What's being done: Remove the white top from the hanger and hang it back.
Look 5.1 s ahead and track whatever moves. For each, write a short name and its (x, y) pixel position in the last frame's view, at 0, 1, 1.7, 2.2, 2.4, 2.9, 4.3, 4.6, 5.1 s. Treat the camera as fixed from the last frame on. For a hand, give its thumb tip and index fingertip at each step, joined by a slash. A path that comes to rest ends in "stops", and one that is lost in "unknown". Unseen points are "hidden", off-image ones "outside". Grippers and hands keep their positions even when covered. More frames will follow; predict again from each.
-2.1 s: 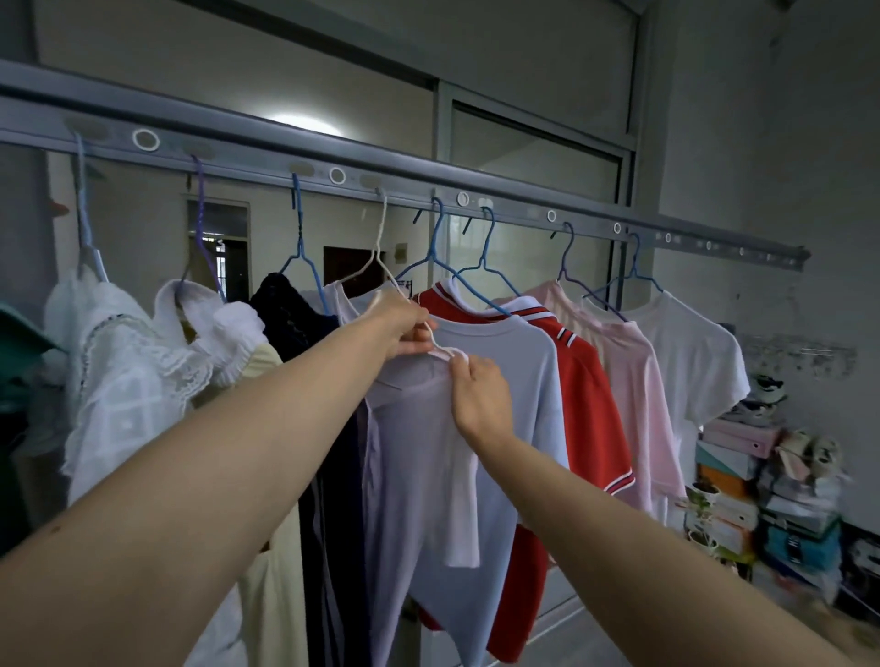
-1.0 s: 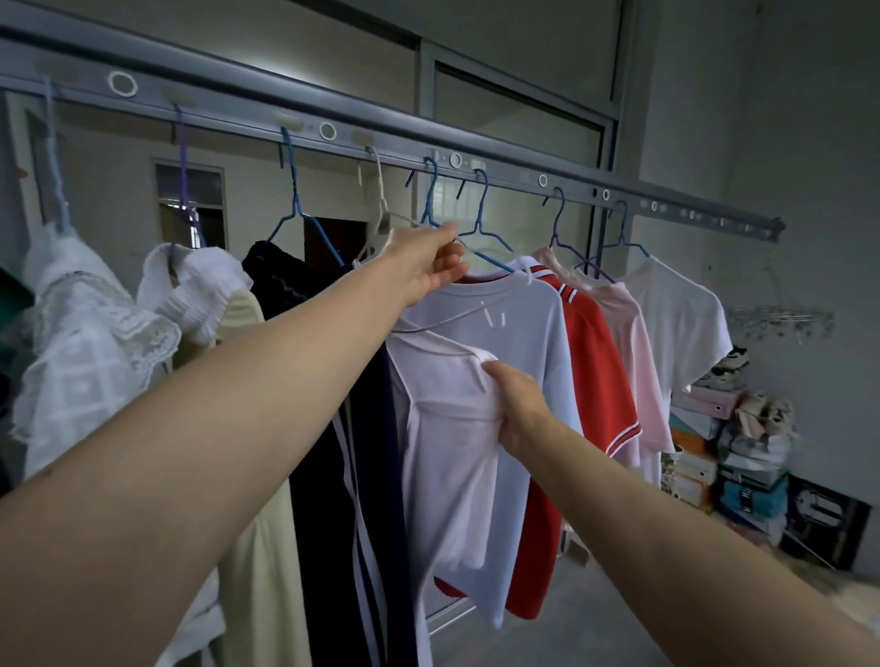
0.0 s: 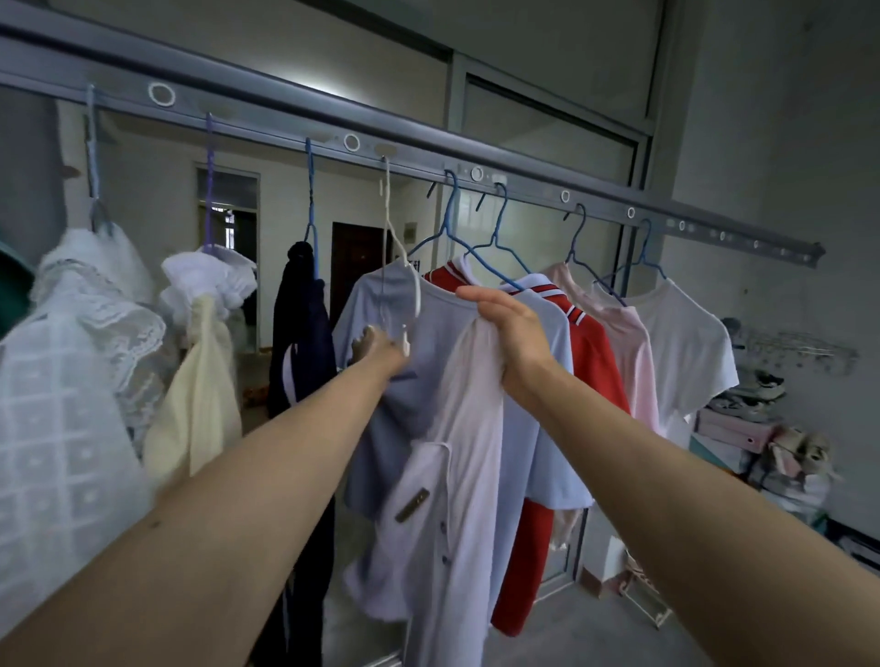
white buttoned V-neck top: (447, 502) (440, 496) (433, 528) (434, 548) (442, 572) (485, 663) outside outside outside
white wire hanger: (396, 248) (378, 248) (369, 248) (316, 344) (308, 383) (311, 413) (498, 442) (538, 458) (522, 493)
left hand: (409, 342)/(381, 337) (377, 223)/(381, 223) (371, 193)/(380, 174) (316, 299)/(341, 321) (308, 341)/(327, 369) (299, 368)/(311, 400) (466, 470)/(457, 485) (506, 458)/(512, 504) (553, 562)/(568, 527)
right hand: (476, 309)/(454, 294) (454, 311)/(435, 289) (454, 327)/(436, 310) (445, 375)/(449, 345) (477, 418)/(466, 369) (523, 467)/(495, 428) (503, 426)/(552, 479) (548, 431)/(576, 472) (528, 463)/(524, 492)

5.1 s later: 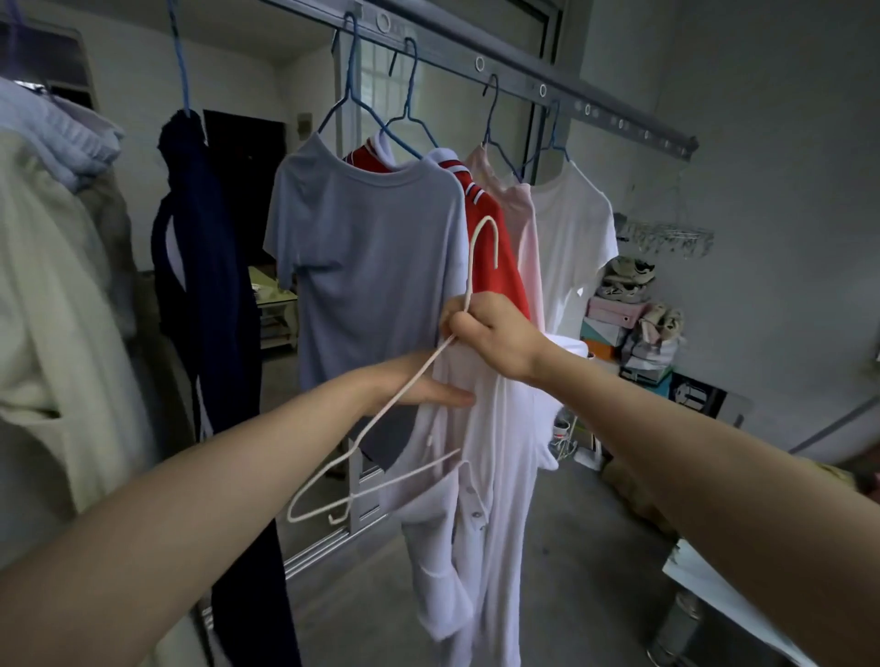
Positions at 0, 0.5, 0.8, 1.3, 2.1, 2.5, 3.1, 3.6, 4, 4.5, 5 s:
white buttoned V-neck top: (488, 495) (482, 503) (502, 499) (472, 487) (404, 503) (363, 513) (297, 507) (331, 472) (319, 483) (282, 503) (275, 490)
white wire hanger: (447, 344) (501, 319) (519, 319) (522, 313) (445, 314) (385, 277) (291, 235) (289, 203) (312, 206) (316, 231) (303, 208)
left hand: (474, 399)/(486, 372) (378, 414)/(392, 408) (331, 401)/(343, 403) (342, 377)/(344, 389) (403, 325)/(423, 332) (326, 311)/(335, 317) (226, 260)/(248, 272) (229, 238)/(257, 249) (245, 242)/(277, 248) (249, 255)/(276, 265) (226, 245)/(234, 269)
right hand: (451, 317)/(449, 344) (510, 297)/(501, 318) (534, 296)/(529, 318) (546, 295)/(544, 316) (462, 296)/(461, 319) (399, 325)/(406, 320) (460, 359)/(497, 370) (520, 310)/(510, 317) (435, 295)/(428, 282) (401, 264)/(383, 280) (362, 235)/(361, 260)

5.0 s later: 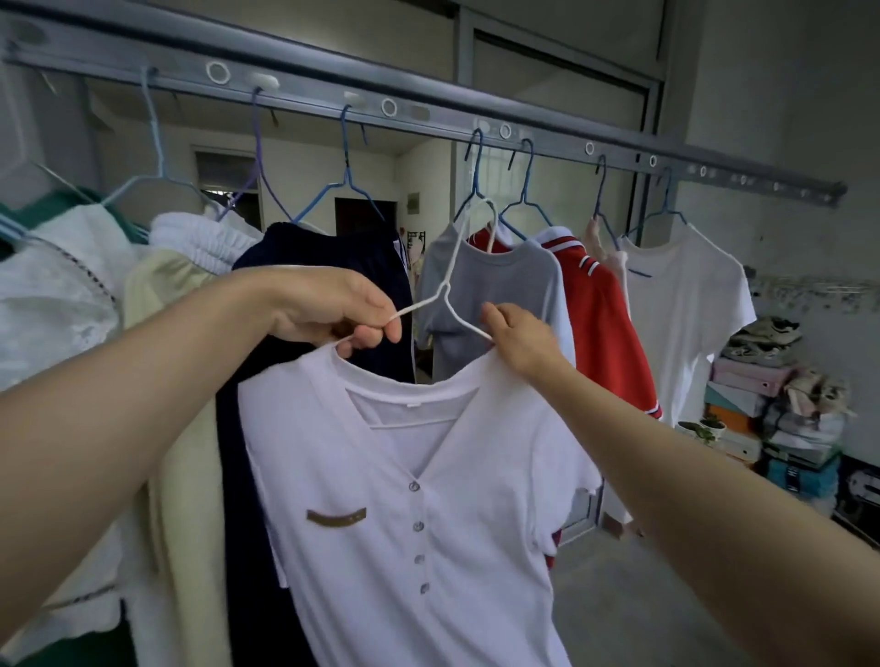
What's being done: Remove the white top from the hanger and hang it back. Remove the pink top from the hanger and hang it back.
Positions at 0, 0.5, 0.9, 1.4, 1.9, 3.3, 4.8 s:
white buttoned V-neck top: (413, 536) (316, 484) (371, 373) (400, 366) (386, 381) (411, 385) (411, 385)
white wire hanger: (444, 292) (359, 282) (378, 166) (411, 162) (405, 198) (400, 188) (400, 188)
light blue T-shirt: (495, 296) (473, 368) (461, 375) (497, 367) (471, 365) (396, 377) (417, 374)
blue wire hanger: (474, 191) (457, 188) (451, 182) (471, 197) (472, 191) (441, 184) (449, 185)
left hand: (388, 324)/(394, 343) (328, 312)/(343, 309) (363, 190)/(385, 188) (394, 200)/(404, 199) (388, 227)/(391, 227) (367, 220)/(369, 219) (385, 222)/(387, 199)
right hand: (487, 310)/(484, 330) (532, 301)/(515, 268) (482, 296)/(456, 252) (469, 289)/(464, 231) (435, 282)/(430, 235) (472, 227)/(462, 223) (490, 231)/(477, 229)

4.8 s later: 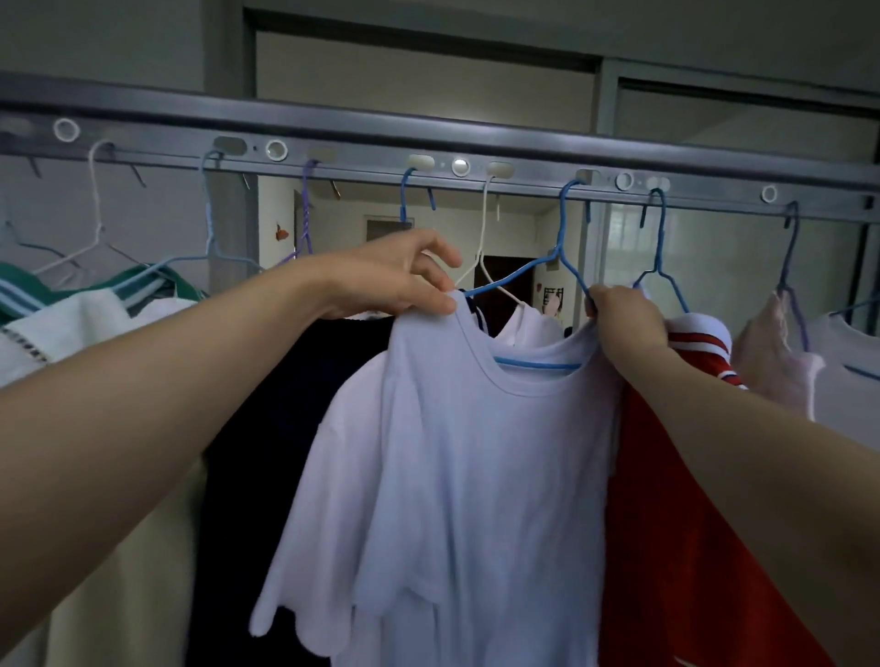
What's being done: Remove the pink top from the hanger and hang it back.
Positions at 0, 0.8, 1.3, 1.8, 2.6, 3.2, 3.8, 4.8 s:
pink and cream printed top: (777, 364) (777, 364) (777, 364) (777, 364) (819, 467) (877, 506) outside outside
purple wire hanger: (784, 285) (784, 285) (784, 285) (784, 285) (786, 285) (856, 276) outside outside
light blue T-shirt: (495, 495) (606, 546) (619, 512) stops
blue wire hanger: (558, 254) (594, 271) (601, 264) (601, 264) (601, 264) (601, 264) (601, 264) hidden
red polo shirt with striped trim: (674, 529) (737, 532) (819, 563) (858, 547) (875, 520) stops
left hand: (451, 308)/(460, 277) (607, 330)/(626, 341) (694, 318)/(713, 324) (782, 310)/(770, 315) (737, 323)/(756, 327) (755, 328)/(766, 322) outside outside
right hand: (616, 311)/(597, 308) (657, 330)/(624, 314) (779, 354)/(766, 327) (826, 356)/(874, 328) (851, 347)/(827, 344) outside outside outside

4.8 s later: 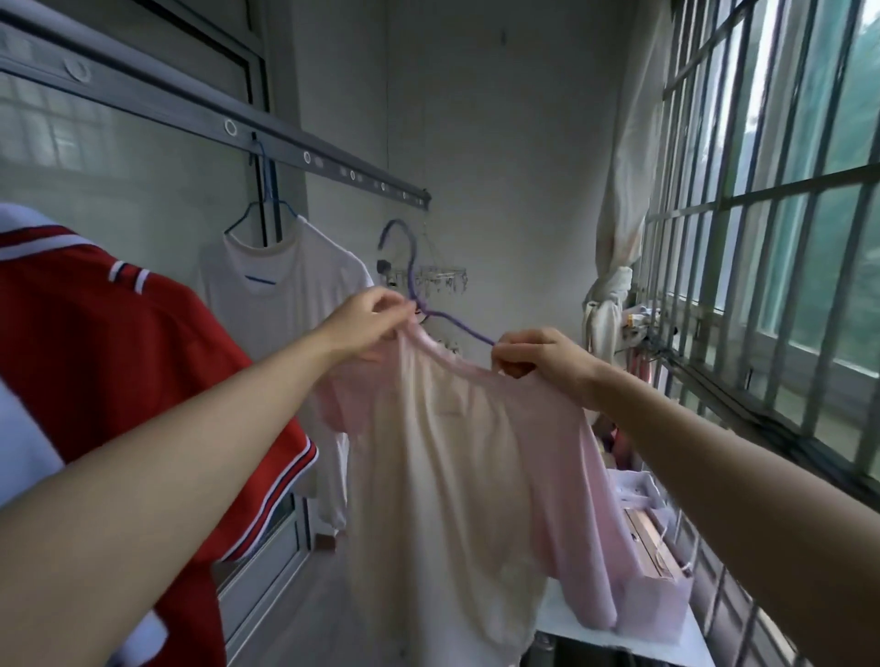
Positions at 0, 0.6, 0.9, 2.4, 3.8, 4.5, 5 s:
pink and cream printed top: (461, 502) (332, 597) (331, 574) (383, 500) (418, 487) (406, 500) (422, 514)
purple wire hanger: (417, 305) (355, 381) (361, 369) (387, 315) (436, 310) (406, 311) (416, 327)
left hand: (414, 307)/(410, 305) (362, 369)/(371, 381) (307, 388)/(313, 400) (283, 350)/(283, 359) (345, 350)/(347, 361) (346, 358)/(345, 359) (375, 370)/(400, 348)
right hand: (492, 354)/(496, 371) (380, 411)/(370, 413) (389, 390)/(407, 403) (480, 383)/(505, 392) (449, 330)/(438, 332) (435, 330)/(434, 317) (413, 358)/(401, 368)

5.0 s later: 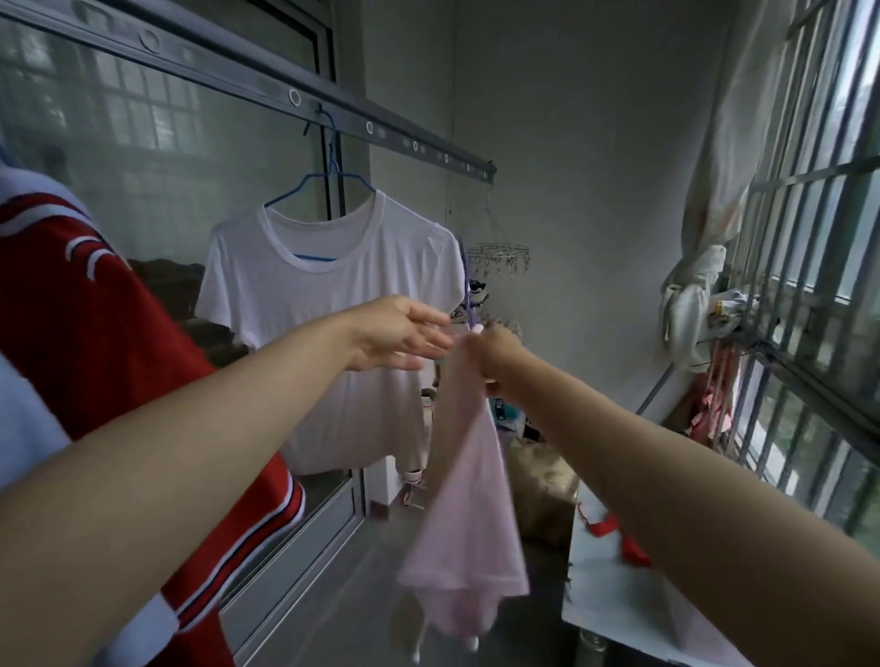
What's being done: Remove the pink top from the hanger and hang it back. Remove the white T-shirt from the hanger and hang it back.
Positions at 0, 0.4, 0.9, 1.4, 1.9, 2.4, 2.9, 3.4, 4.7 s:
pink and cream printed top: (465, 509) (508, 501) (514, 402) (468, 309) (385, 275) (379, 280) (409, 282) (411, 286) (413, 315)
purple wire hanger: (469, 305) (497, 318) (486, 254) (440, 179) (369, 153) (375, 165) (399, 174) (396, 188) (406, 175)
plain white T-shirt: (337, 309) (337, 309) (330, 312) (352, 262) (317, 242) (333, 253) (348, 242) (342, 247) (328, 259)
blue wire hanger: (333, 172) (333, 172) (323, 166) (319, 166) (302, 150) (304, 151) (311, 126) (307, 128) (350, 125)
left hand: (423, 350)/(452, 328) (366, 302)/(392, 292) (378, 229)/(405, 222) (393, 195)/(371, 214) (312, 195)/(322, 196) (323, 188)/(329, 191) (338, 166)/(341, 166) (327, 167)/(331, 170) (291, 171)/(310, 176)
right hand: (466, 338)/(452, 349) (520, 339)/(526, 363) (522, 277)/(517, 292) (471, 201)/(468, 213) (394, 177)/(393, 191) (393, 183)/(392, 199) (417, 196)/(412, 204) (414, 207)/(410, 215) (349, 157)/(338, 156)

